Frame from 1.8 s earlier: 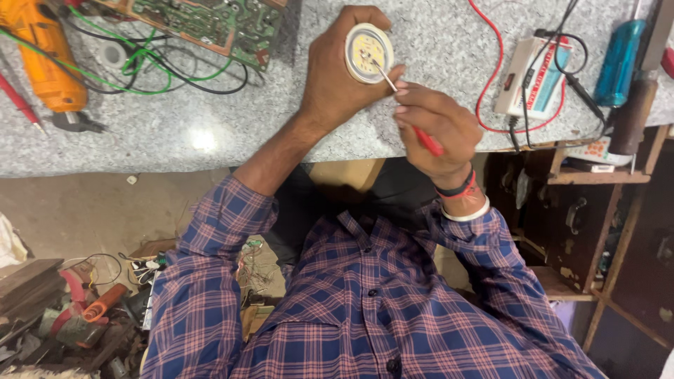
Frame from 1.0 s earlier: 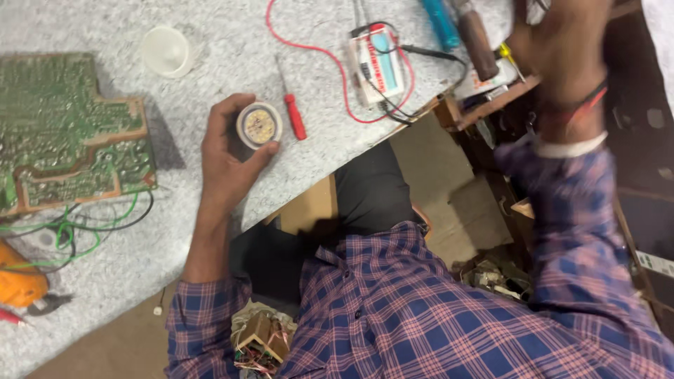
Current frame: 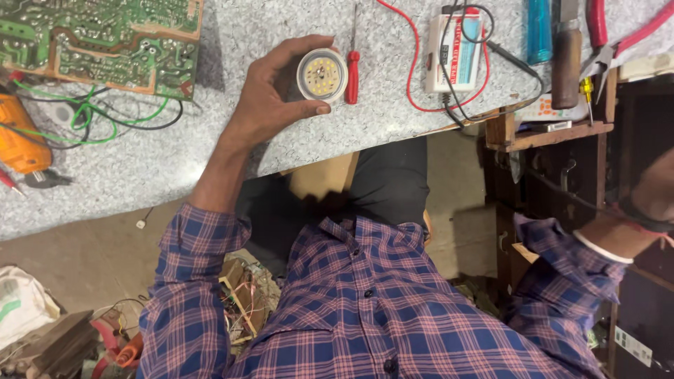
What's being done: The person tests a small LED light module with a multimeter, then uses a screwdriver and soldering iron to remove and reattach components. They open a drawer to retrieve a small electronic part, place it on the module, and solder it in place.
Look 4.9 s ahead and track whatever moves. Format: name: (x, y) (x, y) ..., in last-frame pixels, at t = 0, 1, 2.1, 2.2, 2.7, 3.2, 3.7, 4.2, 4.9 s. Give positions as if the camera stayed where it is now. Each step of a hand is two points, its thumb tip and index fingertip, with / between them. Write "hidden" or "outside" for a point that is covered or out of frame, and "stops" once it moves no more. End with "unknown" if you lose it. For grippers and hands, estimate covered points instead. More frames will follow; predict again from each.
white LED bulb housing: (320, 76) (331, 69) (333, 70) (333, 71) (332, 69) (337, 73) (334, 72) (310, 70) (312, 70)
red soldering iron: hidden (438, 101) (434, 111) (433, 114) (430, 110) (435, 104) (433, 108) (425, 114) (414, 111)
round yellow LED board: (321, 76) (333, 69) (336, 71) (336, 70) (335, 69) (340, 74) (335, 73) (311, 67) (314, 67)
left hand: (331, 115)/(326, 42) (347, 111)/(336, 40) (353, 112)/(335, 40) (353, 112)/(337, 40) (351, 110)/(336, 40) (350, 113)/(343, 43) (343, 100)/(340, 41) (307, 74)/(294, 26) (310, 64)/(310, 8)

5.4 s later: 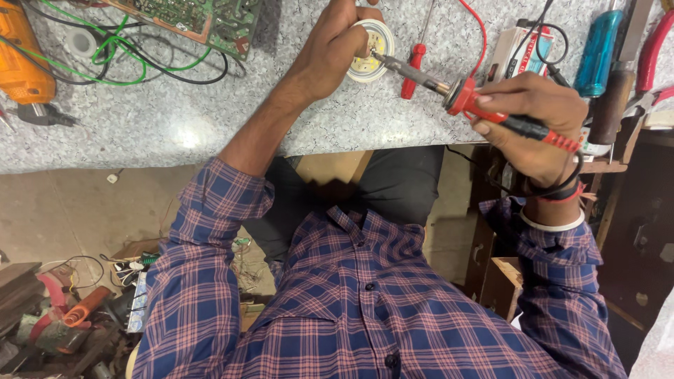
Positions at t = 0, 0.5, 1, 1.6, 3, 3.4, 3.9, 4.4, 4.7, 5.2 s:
white LED bulb housing: (370, 51) (372, 50) (374, 50) (375, 51) (373, 29) stops
red soldering iron: (475, 102) (475, 106) (482, 98) (498, 73) (469, 95) (470, 92) (483, 82) (465, 103) (478, 89) (461, 106)
round yellow LED board: (373, 47) (376, 46) (377, 47) (377, 47) (373, 25) stops
left hand: (372, 39)/(380, 3) (374, 32)/outside (375, 28)/outside (376, 36)/outside (364, 18)/outside (363, 16)/outside (367, 16)/outside (366, 17)/outside (367, 18)/outside (368, 25)/outside
right hand: (471, 123)/(483, 104) (471, 128)/(482, 104) (485, 115)/(488, 93) (527, 71)/(508, 65) (468, 118)/(469, 99) (468, 115)/(473, 94) (481, 108)/(492, 75) (470, 124)/(471, 107) (478, 112)/(488, 86) (461, 127)/(459, 105)

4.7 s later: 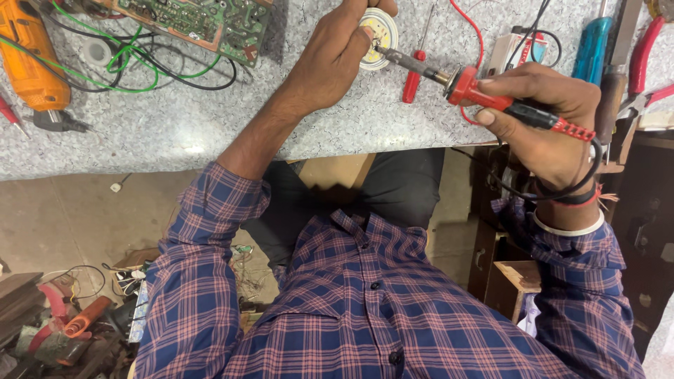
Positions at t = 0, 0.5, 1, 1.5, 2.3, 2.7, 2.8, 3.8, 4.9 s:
white LED bulb housing: (377, 39) (375, 38) (375, 38) (376, 40) (345, 35) (362, 46) (364, 49) (363, 51) (366, 33)
small red screwdriver: (417, 63) (417, 63) (417, 63) (417, 63) (417, 63) (417, 63) (417, 63) (442, 81) (394, 70)
red soldering iron: (477, 93) (461, 108) (456, 112) (461, 110) (639, 79) outside outside hidden hidden
round yellow LED board: (377, 36) (374, 34) (374, 34) (375, 36) (346, 34) (363, 43) (365, 46) (363, 50) (367, 30)
left hand: (369, 26)/(387, 7) (369, 33)/(381, 7) (366, 34)/(381, 9) (366, 29)/(384, 9) (342, 67)/outside (361, 74)/(377, 1) (363, 77)/(381, 6) (382, 59)/(378, 16) (398, 62)/outside
right hand: (477, 114)/(486, 89) (462, 128)/(459, 107) (462, 135)/(455, 124) (467, 135)/(468, 124) unknown

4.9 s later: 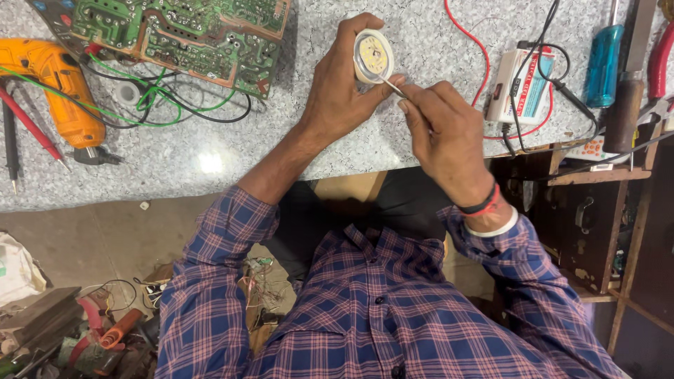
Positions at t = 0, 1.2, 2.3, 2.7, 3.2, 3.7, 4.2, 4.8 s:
white LED bulb housing: (372, 57) (380, 64) (383, 81) (381, 71) (384, 86) (381, 86) (382, 80) (390, 96)
small red screwdriver: (400, 92) (462, 85) (428, 63) (427, 79) (431, 84) (418, 80) (434, 90) (427, 85)
round yellow LED board: (373, 54) (388, 60) (397, 76) (393, 68) (391, 85) (391, 82) (388, 78) (394, 98)
round silver metal plate: hidden (379, 67) (384, 82) (379, 75) (380, 88) (380, 87) (375, 81) hidden
left hand: (404, 82)/(380, 24) (396, 85)/(385, 22) (399, 105)/(398, 36) (400, 93)/(384, 27) (408, 96)/(390, 50) (395, 98)/(388, 55) (399, 103)/(385, 43) (389, 125)/(400, 56)
right hand: (405, 104)/(403, 88) (417, 83)/(432, 79) (392, 99)/(401, 62) (391, 86)/(403, 64) (400, 91)/(404, 79) (398, 83)/(411, 79) (395, 101)/(408, 67) (407, 116)/(399, 78)

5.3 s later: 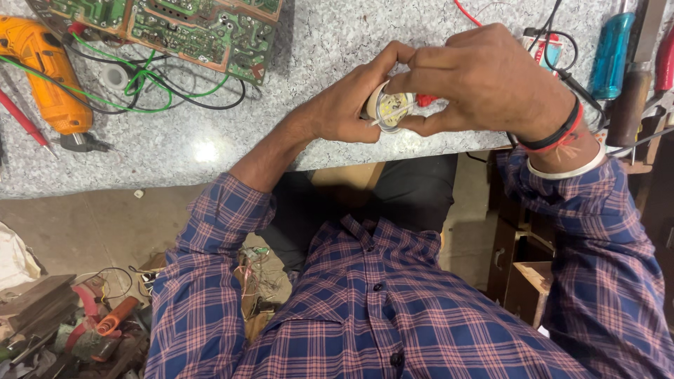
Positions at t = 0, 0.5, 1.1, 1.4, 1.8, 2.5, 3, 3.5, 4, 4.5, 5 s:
white LED bulb housing: (386, 105) (387, 106) (380, 90) (388, 77) (385, 79) (371, 49) (375, 59) (378, 76) stops
small red screwdriver: (421, 101) (421, 112) (488, 72) (467, 55) (445, 98) (446, 82) (433, 85) (413, 93) (395, 89) (394, 99) (423, 107)
round yellow LED board: (394, 107) (398, 109) (452, 74) (441, 61) stops
round silver metal plate: hidden (383, 104) (379, 91) (388, 79) (384, 80) (374, 48) (372, 57) (376, 75) (380, 75) stops
left hand: (377, 130)/(417, 64) (370, 135)/(415, 80) (367, 121)/(399, 70) (389, 109)/(404, 55) (384, 111)/(403, 63) (374, 66)/(383, 20) (388, 76)/(395, 33) (404, 95)/(396, 54) (408, 83)/(398, 55) (406, 79)/(391, 49) (394, 56)/(387, 44)
right hand: (405, 127)/(392, 91) (403, 128)/(405, 91) (430, 89)/(468, 52) (440, 74)/(470, 43) (437, 106)/(436, 94) (429, 82)/(431, 73) (413, 86)/(413, 74) (396, 90)/(402, 86) (403, 94)/(404, 118) (398, 98)/(402, 128) (408, 101)/(427, 115)

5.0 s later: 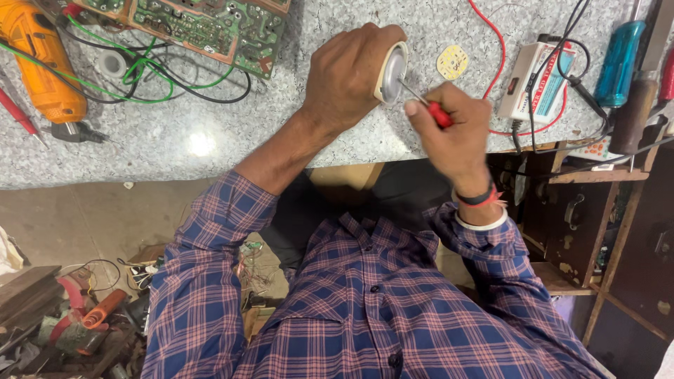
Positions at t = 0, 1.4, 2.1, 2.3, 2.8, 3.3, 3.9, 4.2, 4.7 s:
white LED bulb housing: (390, 73) (381, 75) (397, 92) (397, 96) (405, 88) (393, 93) (396, 101) (398, 100) (416, 73)
small red screwdriver: (430, 107) (470, 59) (446, 118) (447, 130) (446, 133) (418, 159) (422, 171) (427, 167) (467, 110)
round silver metal plate: (395, 75) (455, 13) stops
left hand: (404, 54)/(398, 42) (424, 86)/(398, 43) (425, 91)/(408, 65) (425, 93)/(407, 69) (415, 96)/(408, 44) (424, 79)/(408, 45) (424, 82)/(413, 57) (424, 82)/(412, 54) (424, 92)/(411, 43)
right hand: (415, 101)/(433, 115) (443, 55)/(470, 33) (405, 95)/(413, 94) (403, 98)/(414, 99) (404, 104)/(419, 88) (392, 114)/(394, 107) (393, 127)/(390, 122) (394, 122)/(395, 115) (430, 84)/(437, 78)

